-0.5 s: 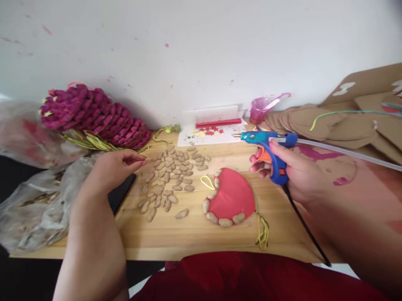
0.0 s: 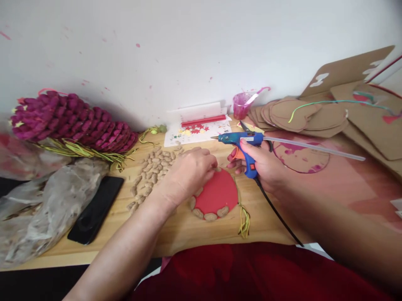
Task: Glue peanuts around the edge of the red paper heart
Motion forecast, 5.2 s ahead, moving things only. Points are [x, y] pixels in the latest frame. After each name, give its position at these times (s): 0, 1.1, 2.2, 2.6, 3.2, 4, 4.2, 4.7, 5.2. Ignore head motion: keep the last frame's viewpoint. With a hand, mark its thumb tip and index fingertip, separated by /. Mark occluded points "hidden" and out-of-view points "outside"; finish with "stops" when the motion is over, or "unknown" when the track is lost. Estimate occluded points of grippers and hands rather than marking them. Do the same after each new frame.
peanut in shell: [217, 169] [213, 166] [220, 160] [221, 162] [217, 167] [215, 168] stops
left hand: [210, 168]/[212, 170] [205, 165]/[209, 163] [215, 158]/[218, 158] [223, 163]/[226, 161] [210, 168]/[220, 160] [211, 166]/[213, 168] [211, 165]/[213, 167] [202, 155]/[199, 160] [201, 153]/[196, 162]
right hand: [236, 140]/[234, 146] [234, 141]/[232, 154] [239, 138]/[234, 144] [240, 134]/[238, 151] [238, 138]/[236, 150] [234, 143]/[232, 156] [233, 144]/[232, 155] [234, 143]/[233, 154] [236, 142]/[234, 149]

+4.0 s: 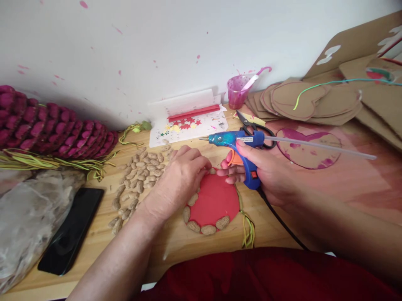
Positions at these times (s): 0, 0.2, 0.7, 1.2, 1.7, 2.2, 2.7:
left hand: [206, 168]/[209, 170] [205, 167]/[208, 169] [194, 156]/[191, 162] [193, 154]/[188, 165] [198, 155]/[192, 165] [200, 167]/[208, 166] [207, 169]/[210, 170]
right hand: [231, 140]/[231, 157] [231, 141]/[230, 156] [232, 140]/[232, 155] [235, 138]/[232, 147] [235, 135]/[234, 153] stops

